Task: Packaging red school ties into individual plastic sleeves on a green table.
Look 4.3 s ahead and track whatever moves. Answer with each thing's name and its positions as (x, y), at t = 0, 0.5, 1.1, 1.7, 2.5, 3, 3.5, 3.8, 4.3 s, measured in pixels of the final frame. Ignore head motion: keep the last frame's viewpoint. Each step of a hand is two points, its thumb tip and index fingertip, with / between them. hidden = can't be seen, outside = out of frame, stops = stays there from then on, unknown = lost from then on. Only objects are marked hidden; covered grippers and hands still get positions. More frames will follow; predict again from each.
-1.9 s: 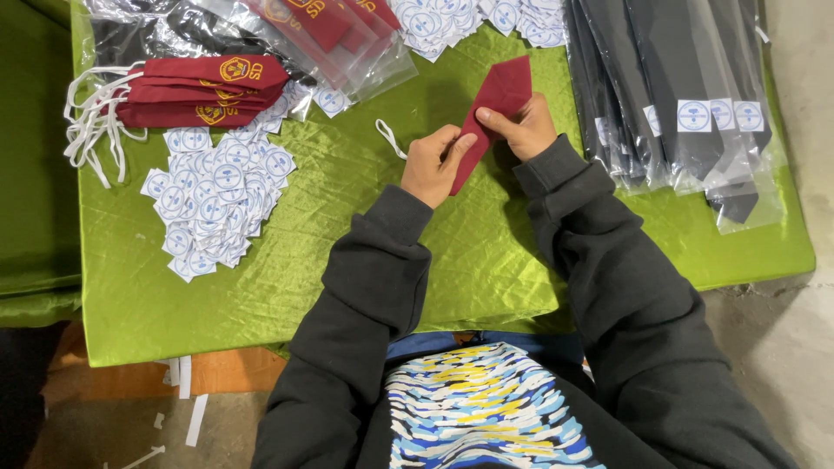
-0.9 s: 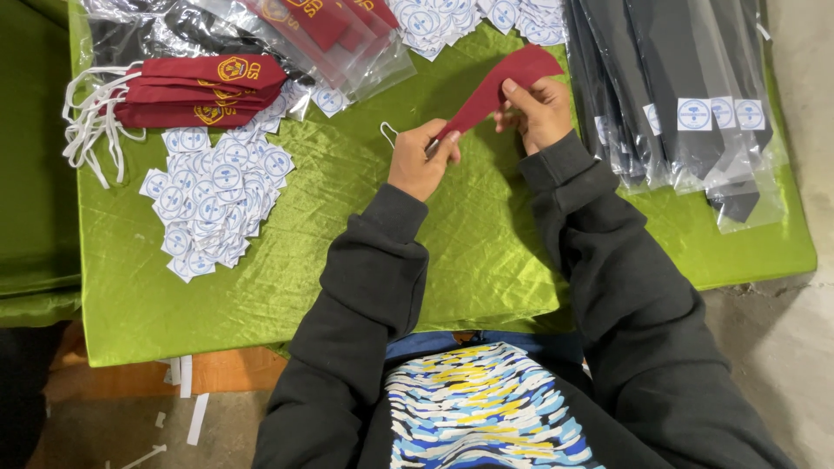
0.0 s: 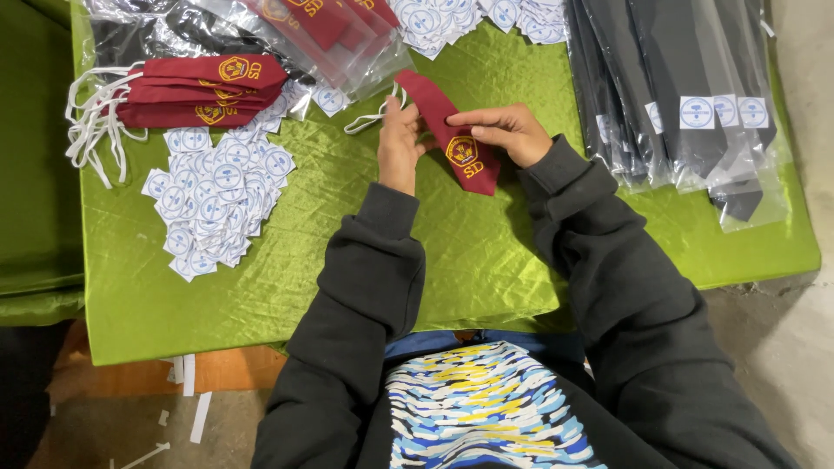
red school tie with gold SD crest: (447, 130) (467, 179) (468, 195) (467, 186) (477, 177) (503, 160) (501, 159) (491, 154) (469, 156)
left hand: (394, 100)/(439, 99) (472, 149)/(473, 130) (470, 137)/(471, 116) (470, 138)/(470, 112) (475, 145)/(468, 142) (504, 178)/(507, 174) (503, 181)/(512, 174) (492, 179)/(496, 177) (465, 178)/(451, 208)
right hand: (470, 130)/(449, 116) (468, 117)/(468, 115) (458, 135)/(465, 139) (468, 117)/(474, 119) (475, 108)/(482, 101) (495, 87)/(502, 91) (507, 79)/(515, 90) (506, 77)/(511, 87) (471, 85)/(475, 91)

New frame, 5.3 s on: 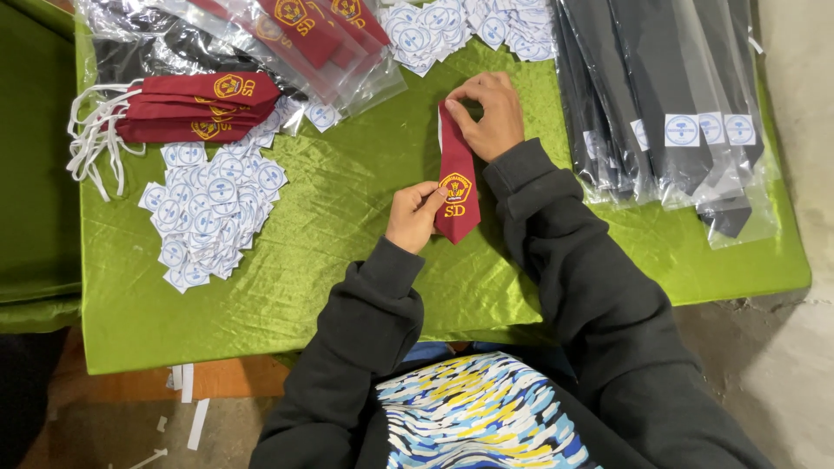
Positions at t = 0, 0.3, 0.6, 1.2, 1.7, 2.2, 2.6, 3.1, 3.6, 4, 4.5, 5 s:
left hand: (446, 189)/(454, 192) (448, 193)/(456, 189) (453, 199)/(458, 197) (451, 159)/(433, 133) (443, 164)/(438, 143) (427, 122)/(421, 93) (438, 111)/(438, 93) (460, 130)/(454, 99) (469, 173)/(470, 167) (476, 188)/(447, 209) (475, 211)/(442, 215) (409, 81)/(401, 113)
right hand: (448, 100)/(450, 102) (443, 112)/(449, 109) (437, 120)/(446, 114) (453, 103)/(448, 101) (442, 117)/(444, 108) (443, 117)/(445, 106) (443, 115)/(453, 102) (450, 98)/(453, 104) (458, 93)/(466, 103) (451, 104)/(464, 110) (452, 104)/(472, 108) (465, 92)/(476, 100)

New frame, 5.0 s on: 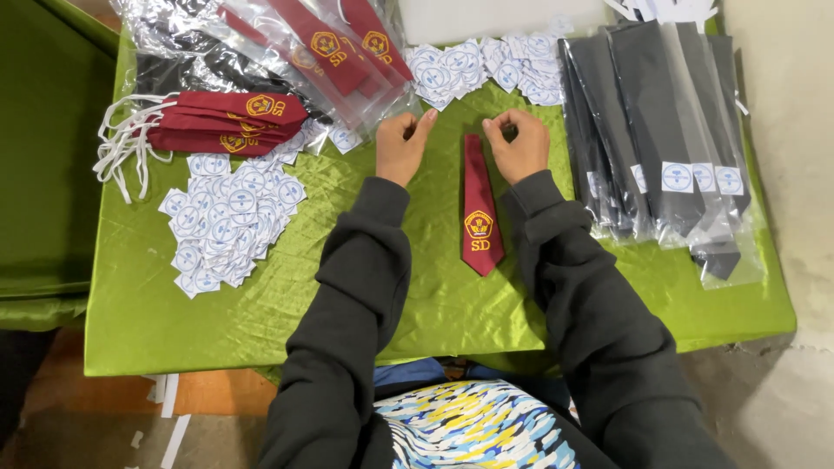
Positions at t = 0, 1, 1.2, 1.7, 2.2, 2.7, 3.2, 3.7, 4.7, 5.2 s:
clear plastic sleeve: hidden hidden hidden (481, 22) (482, 70) (479, 87) (477, 80) (463, 83) (465, 100) (468, 101)
left hand: (432, 111)/(422, 139) (448, 124)/(431, 150) (448, 124)/(431, 151) (428, 105)/(422, 109) (402, 109)/(431, 75) (468, 140)/(471, 134) (436, 107)/(459, 119) (441, 122)/(440, 107) (466, 125)/(433, 95) (452, 125)/(451, 102)
right hand: (482, 125)/(492, 133) (463, 31)/(469, 37) (465, 35)/(467, 32) outside outside (520, 2)/(497, 15) (517, 5)/outside outside (486, 109)/(499, 123) (486, 115)/(498, 123)

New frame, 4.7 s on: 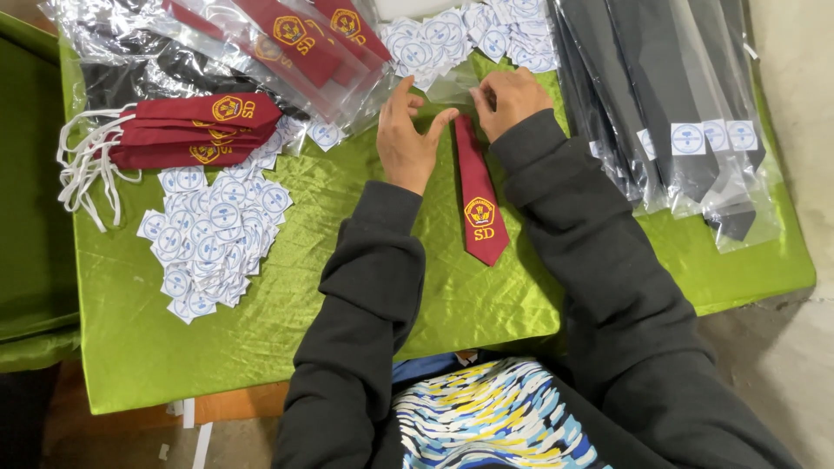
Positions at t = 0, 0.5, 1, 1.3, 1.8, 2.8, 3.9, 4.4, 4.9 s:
clear plastic sleeve: (450, 81) (453, 82) (447, 84) (446, 84) (446, 88) (456, 119) (456, 117) (454, 122) (465, 161)
left hand: (453, 110)/(413, 80) (438, 112)/(435, 89) (465, 126)/(445, 139) (454, 142)/(446, 152) (509, 210)/(487, 178) (504, 258)/(488, 230) (497, 265)/(486, 255) (494, 263)/(484, 259) (489, 265)/(483, 259)
right hand: (474, 89)/(489, 102) (474, 95)/(487, 103) (474, 97)/(486, 105) (473, 100)/(487, 107) (473, 101)/(487, 110) (488, 151)/(498, 154) (488, 152)/(498, 152) (487, 160)/(497, 163) (513, 219)/(520, 226)

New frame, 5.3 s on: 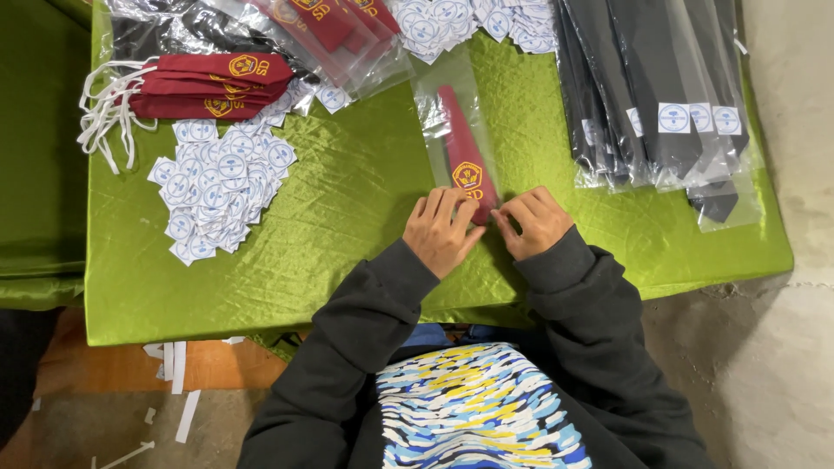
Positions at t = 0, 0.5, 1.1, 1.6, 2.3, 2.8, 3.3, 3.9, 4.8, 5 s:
red school tie with gold SD crest: (463, 154) (463, 149) (477, 146) (479, 144) (498, 140) (509, 141) (476, 138) (471, 141) (472, 149) (479, 129)
clear plastic sleeve: (456, 135) (458, 131) (473, 134) (475, 136) (494, 140) (506, 143) (473, 149) (472, 148) (471, 163) (473, 143)
left hand: (481, 226)/(471, 207) (474, 219)/(470, 218) (479, 221)/(479, 223) (480, 220)/(477, 221) (478, 224)/(478, 223) (484, 235)/(484, 233) (448, 233)/(450, 204) (471, 236)/(465, 208) (464, 135)/(453, 131) (458, 112)/(464, 101)
right hand: (498, 212)/(503, 217) (482, 227)/(481, 213) (485, 219)/(489, 215) (485, 221)/(483, 213) (488, 214)/(496, 211) (499, 210)/(511, 209) (483, 247)/(465, 222) (478, 155)/(474, 121) (477, 106)/(480, 67) (495, 87)/(510, 50)

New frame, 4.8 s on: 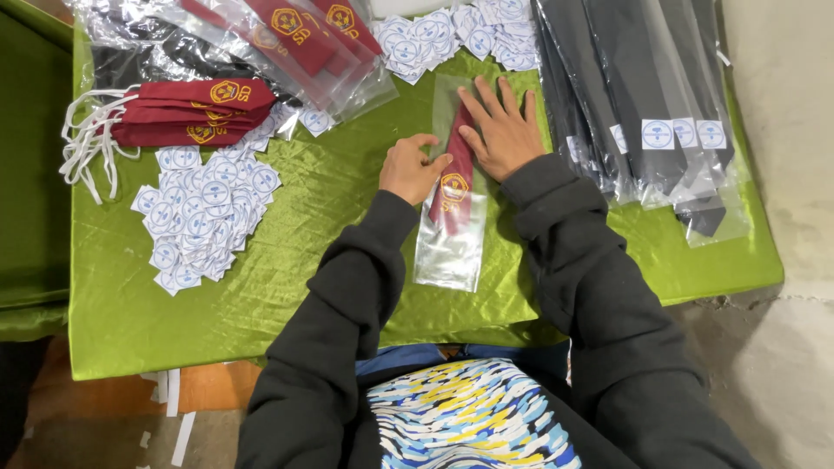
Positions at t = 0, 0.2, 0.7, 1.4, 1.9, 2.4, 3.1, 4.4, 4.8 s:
red school tie with gold SD crest: (457, 167) (463, 148) (425, 88) (384, 0) (384, 0) (393, 6) outside stops
clear plastic sleeve: (456, 182) (456, 163) (426, 105) (388, 20) (388, 20) (397, 24) (386, 8) stops
left hand: (449, 155)/(438, 150) (441, 132)/(447, 121) (398, 112)/(389, 81) (401, 121)/(410, 109) (405, 124)/(417, 129) (411, 127)/(420, 133) (357, 41)/(358, 63) (401, 73)/(387, 53) (366, 34)/(351, 23)
right hand: (460, 126)/(462, 86) (477, 107)/(490, 70) (454, 118)/(447, 90) (421, 58)/(416, 40) (420, 99)/(421, 89) (419, 99)/(414, 81) stops

